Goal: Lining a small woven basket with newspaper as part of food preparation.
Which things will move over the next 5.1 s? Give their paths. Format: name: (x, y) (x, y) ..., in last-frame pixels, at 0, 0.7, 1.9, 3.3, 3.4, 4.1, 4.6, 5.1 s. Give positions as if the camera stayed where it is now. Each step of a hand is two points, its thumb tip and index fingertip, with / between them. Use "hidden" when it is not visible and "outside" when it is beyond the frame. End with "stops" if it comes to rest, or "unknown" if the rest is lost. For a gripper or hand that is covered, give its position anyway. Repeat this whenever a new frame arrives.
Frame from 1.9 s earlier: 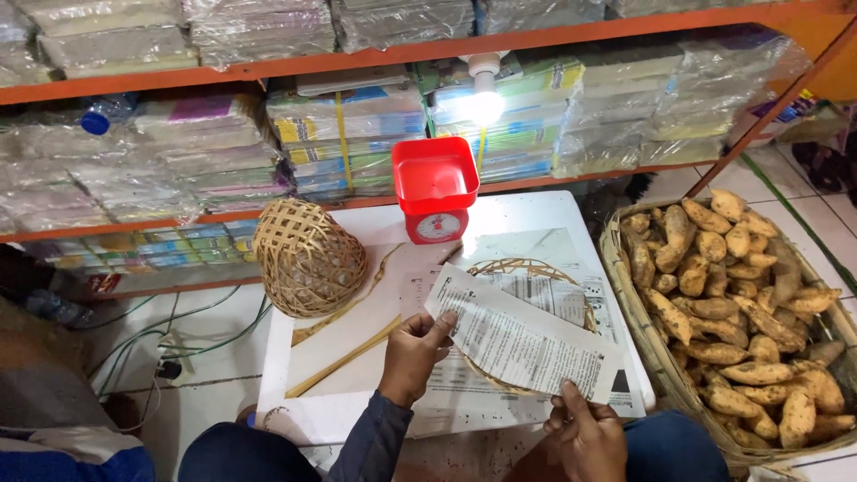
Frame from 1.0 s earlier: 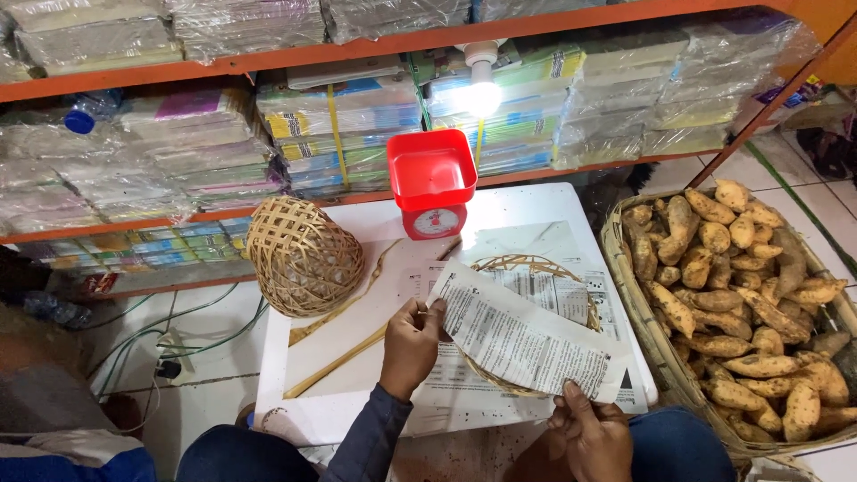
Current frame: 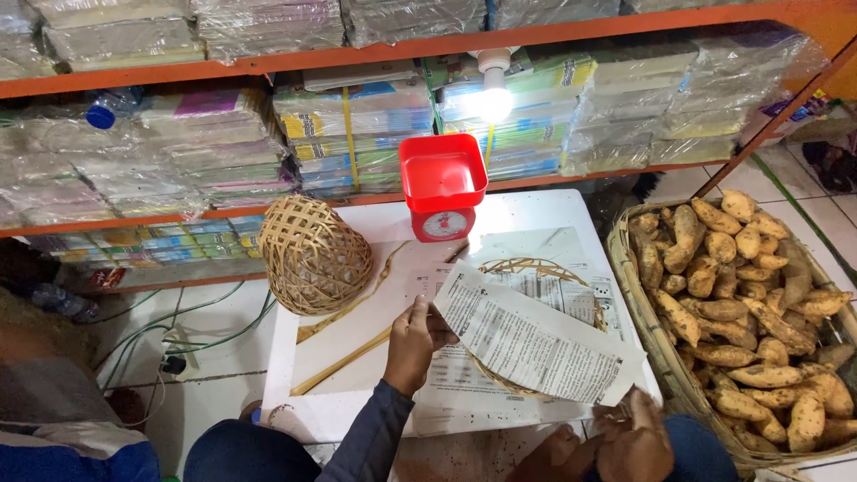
folded newspaper sheet: (536, 339) (520, 337) (526, 343) (527, 346) (528, 345) (530, 346) (515, 338) (537, 338)
left hand: (424, 299)/(449, 310) (453, 313)/(454, 324) (475, 330)/(470, 334) (470, 338)/(465, 334) (469, 338)/(464, 337) (471, 338)/(466, 346) (466, 347)/(481, 306) (479, 322)/(458, 286)
right hand: (635, 398)/(622, 403) (481, 294)/(479, 259) (461, 280)/(499, 287) (475, 337)/(444, 328) (479, 335)/(459, 330) (475, 276)/(462, 273) (484, 316)/(478, 293) (611, 375)/(640, 351)

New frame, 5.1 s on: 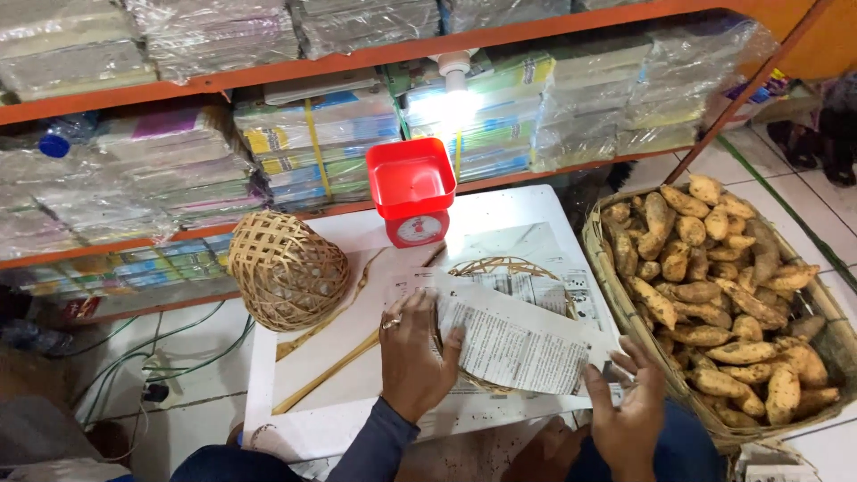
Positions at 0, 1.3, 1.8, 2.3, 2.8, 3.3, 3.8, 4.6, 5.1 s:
left hand: (455, 326)/(433, 291) (606, 348)/(609, 287) (573, 324)/(590, 296) (578, 329)/(583, 295) (567, 339)/(553, 333) (556, 388)/(546, 377) (553, 393)/(545, 391) (539, 382)/(532, 379) (540, 383)/(527, 380)
right hand: (589, 368)/(616, 342) (575, 396)/(576, 362) (571, 377)/(588, 344) (561, 365)/(584, 315) (582, 371)/(613, 327) (569, 377)/(570, 360) (563, 361)/(559, 352) (561, 376)/(554, 362) (552, 379)/(542, 368)

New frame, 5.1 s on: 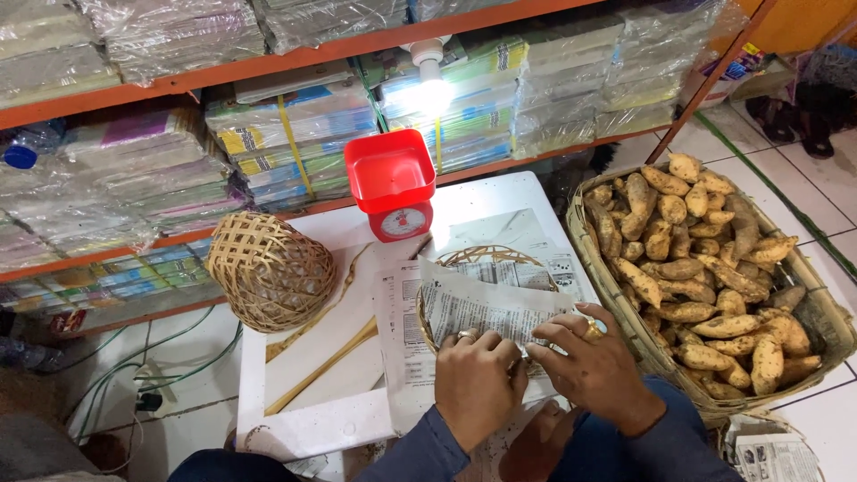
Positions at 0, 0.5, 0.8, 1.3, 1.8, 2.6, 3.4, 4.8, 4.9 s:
left hand: (525, 363)/(512, 361) (518, 361)/(512, 360) (521, 358)/(513, 360) (538, 357)/(516, 351) (464, 332)/(436, 299) (431, 289)/(422, 285) (431, 297)/(425, 290) (446, 302)/(444, 304) (444, 301)/(442, 306)
right hand: (537, 358)/(527, 348) (546, 349)/(536, 344) (541, 356)/(533, 345) (613, 299)/(622, 290) (559, 326)/(591, 290) (466, 315)/(453, 268) (453, 279)/(451, 261) (456, 286)/(455, 287) (465, 264)/(465, 267)

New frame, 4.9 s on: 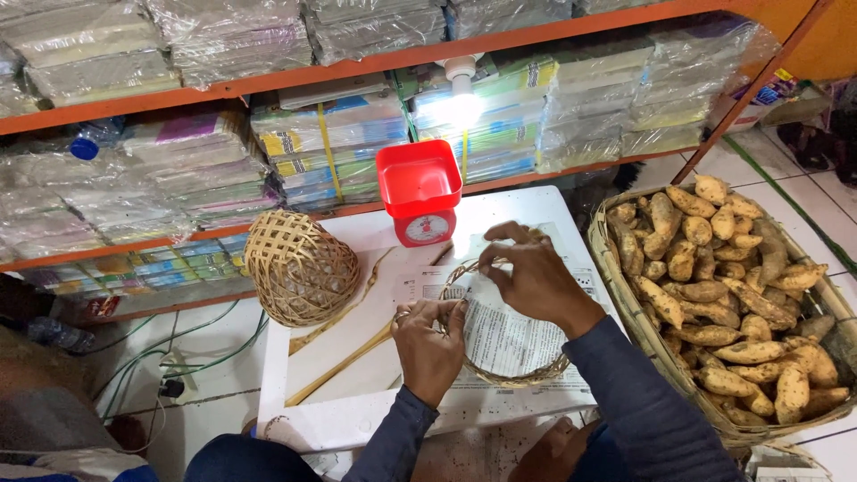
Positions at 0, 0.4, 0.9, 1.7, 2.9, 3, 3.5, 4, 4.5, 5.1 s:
left hand: (463, 306)/(462, 311) (448, 304)/(442, 292) (459, 284)/(457, 303) (462, 292)/(465, 286) (464, 295)/(464, 296) (465, 294)/(464, 297) (454, 288)/(447, 293) (458, 300)/(458, 285) (483, 341)/(464, 302) (519, 353)/(504, 315)
right hand: (486, 271)/(486, 274) (512, 329)/(506, 312) (527, 353)/(522, 322) (487, 290)/(477, 279) (480, 290)/(472, 286) (480, 290)/(474, 287) (501, 321)/(503, 280) (528, 348)/(530, 312) (550, 341)/(591, 294) (571, 337)/(598, 311)

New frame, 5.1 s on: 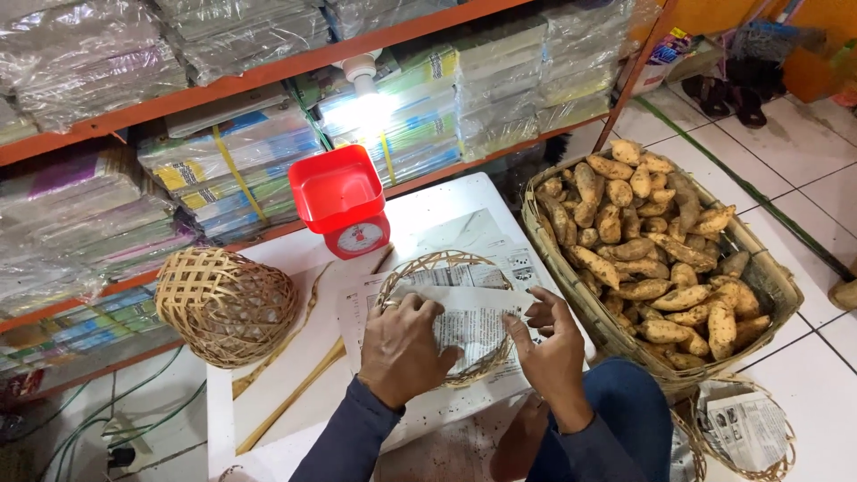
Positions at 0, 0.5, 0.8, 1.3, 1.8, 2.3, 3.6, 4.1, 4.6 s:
left hand: (462, 348)/(442, 313) (481, 349)/(478, 355) (499, 379)/(479, 369) (499, 307)/(492, 283) (505, 280)/(516, 284) (507, 287)/(518, 289) (505, 301)/(520, 259) (512, 294)/(514, 290) (508, 285)/(517, 287)
right hand: (510, 321)/(532, 290) (510, 311)/(531, 282) (510, 314)/(530, 286) (510, 313)/(524, 317) (502, 319)/(506, 316) (506, 316)/(512, 301) (509, 312)/(505, 300) (508, 311)/(506, 303) (512, 310)/(503, 319)

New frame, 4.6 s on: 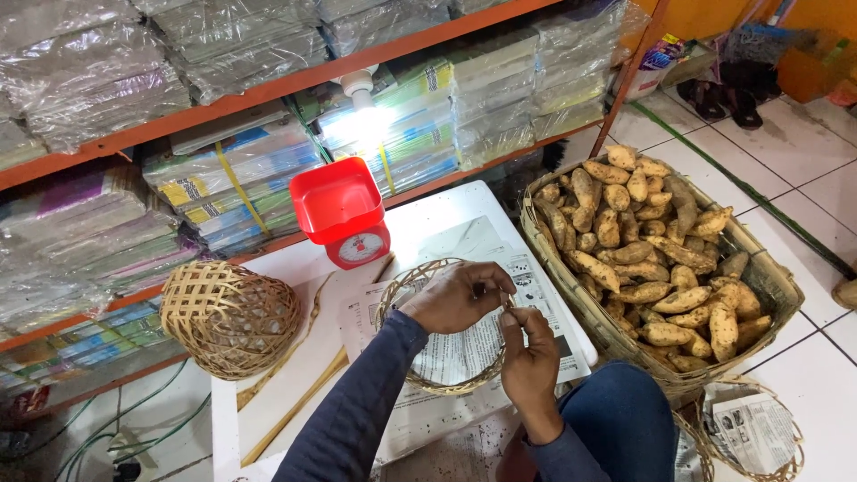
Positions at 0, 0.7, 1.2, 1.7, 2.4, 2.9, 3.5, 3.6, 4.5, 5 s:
left hand: (505, 293)/(513, 295) (490, 298)/(503, 282) (493, 307)/(509, 303) (498, 301)/(510, 301) (490, 302)/(492, 305) (464, 333)/(451, 301) (472, 368)/(437, 305) (469, 375)/(436, 310) (451, 393)/(446, 374) (450, 402)/(432, 390)
right hand: (510, 318)/(501, 327) (502, 313)/(501, 305) (504, 314)/(502, 299) (505, 316)/(504, 300) (501, 311)/(505, 316) (506, 328)/(509, 319) (476, 364)/(467, 324) (480, 365)/(474, 331) (488, 387)/(471, 361) (488, 392)/(478, 373)

